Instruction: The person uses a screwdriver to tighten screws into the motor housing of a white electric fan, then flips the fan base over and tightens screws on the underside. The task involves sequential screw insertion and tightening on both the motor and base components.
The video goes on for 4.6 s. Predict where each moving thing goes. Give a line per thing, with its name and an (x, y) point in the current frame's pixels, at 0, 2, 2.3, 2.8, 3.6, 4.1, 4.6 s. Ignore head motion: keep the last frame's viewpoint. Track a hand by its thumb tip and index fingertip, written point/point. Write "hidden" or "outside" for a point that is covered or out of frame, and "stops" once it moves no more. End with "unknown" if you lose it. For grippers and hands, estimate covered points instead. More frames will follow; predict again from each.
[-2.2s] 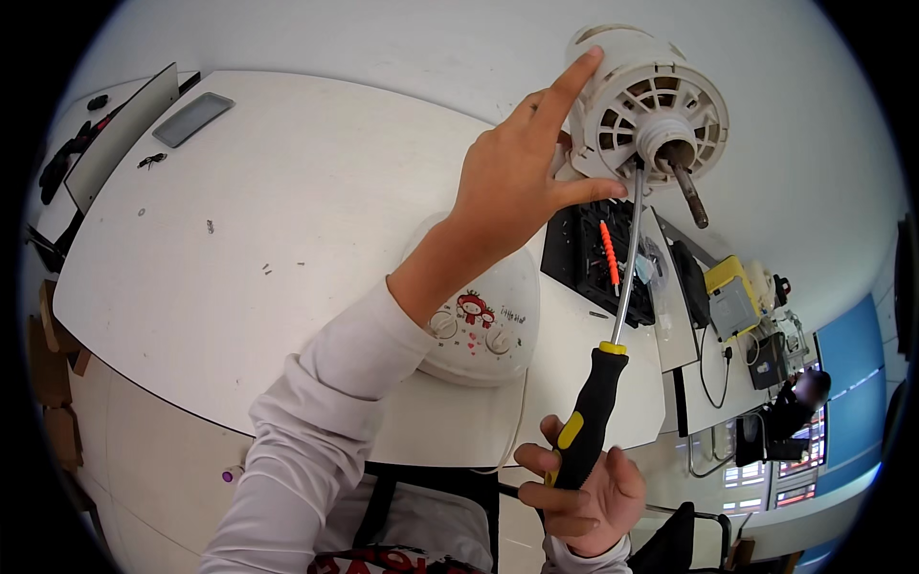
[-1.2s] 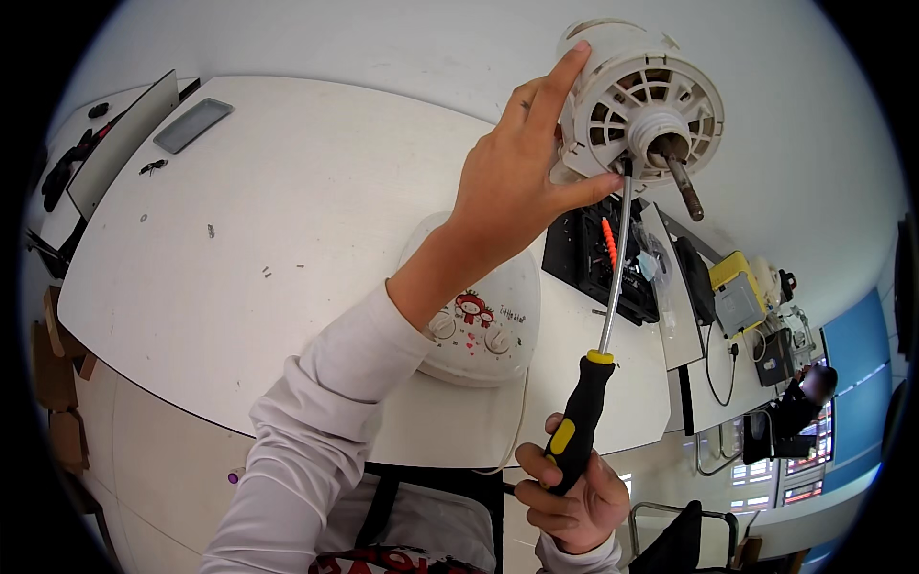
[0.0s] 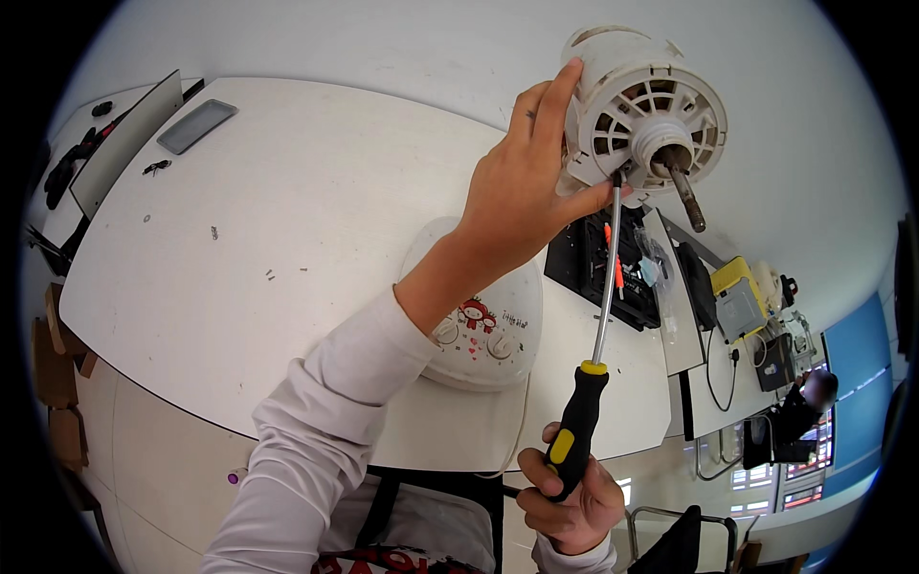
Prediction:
black and yellow screwdriver: (593, 369) (609, 374) (690, 383) (688, 382) (681, 362) (687, 361) (667, 370)
left hand: (610, 191)/(576, 66) (612, 193)/(573, 70) (622, 202)/(580, 67) (628, 214)/(631, 83) (624, 207)/(625, 82) stops
right hand: (596, 462)/(549, 430) (621, 467)/(559, 439) (681, 479)/(709, 432) (685, 498)/(726, 445) (683, 478)/(719, 425) (691, 471)/(724, 422) (634, 465)/(688, 451)

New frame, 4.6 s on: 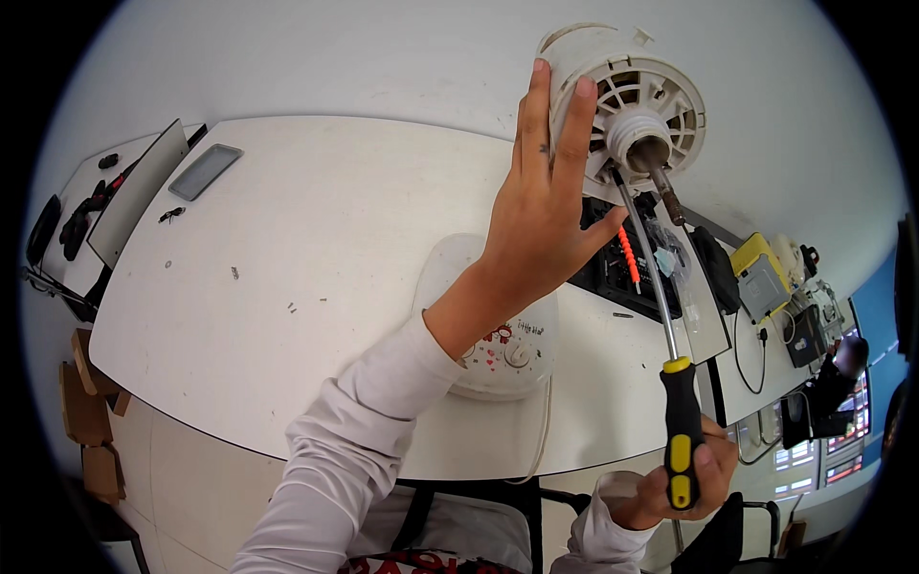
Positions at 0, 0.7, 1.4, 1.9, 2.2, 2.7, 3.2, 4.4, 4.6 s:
black and yellow screwdriver: (676, 364) (685, 362) (665, 364) (674, 357) (708, 345) (706, 341) (725, 338) (712, 339) (695, 352)
left hand: (618, 205)/(592, 82) (622, 206)/(534, 77) stops
right hand: (651, 463)/(702, 446) (667, 493)/(721, 489) (622, 534)/(687, 523) (628, 527)/(671, 531) (696, 535)/(797, 537) (687, 525)/(758, 534) (724, 518)/(818, 475) (709, 481)/(776, 416) (676, 474)/(761, 500)

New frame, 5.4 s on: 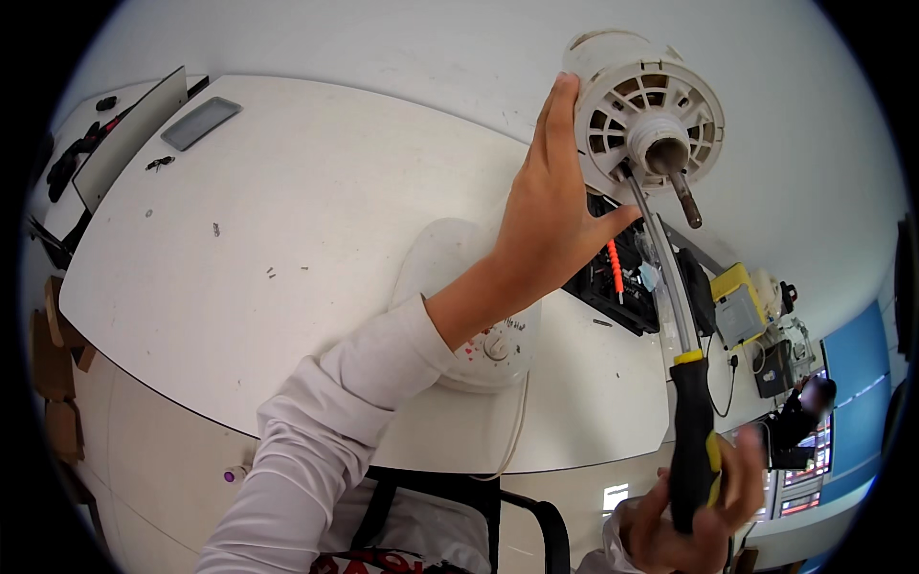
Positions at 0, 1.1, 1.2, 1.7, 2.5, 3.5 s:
black and yellow screwdriver: (688, 357) (716, 345) (714, 346) (713, 346) (684, 354) (664, 355)
right hand: (676, 486)/(741, 454) (717, 480)/(775, 449) (711, 483)/(803, 444) (728, 509)/(793, 465) (646, 480)/(678, 519) (575, 494)/(724, 488)

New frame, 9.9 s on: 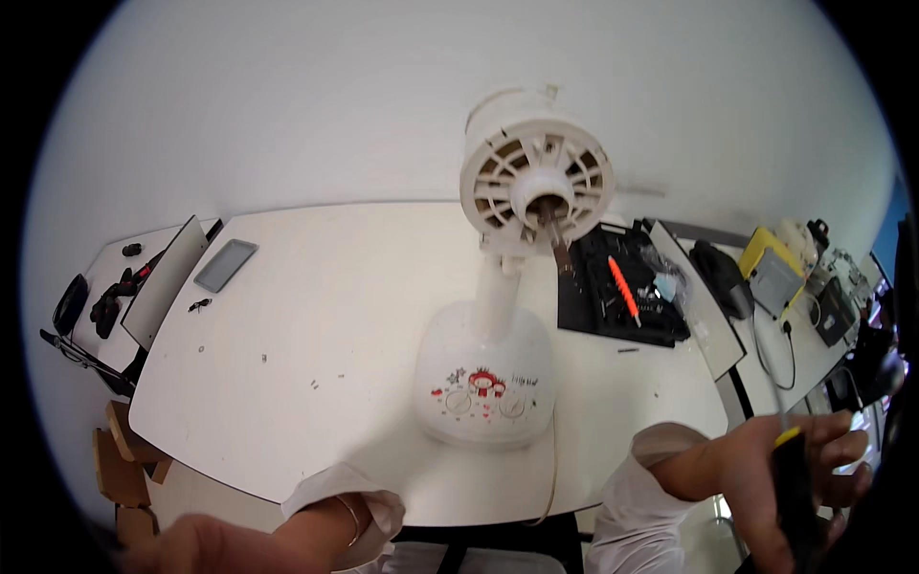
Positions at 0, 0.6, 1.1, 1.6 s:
black and yellow screwdriver: (787, 435) (786, 368) (748, 339) (747, 371)
small metal screw: hidden (455, 244) (468, 250) (469, 256)

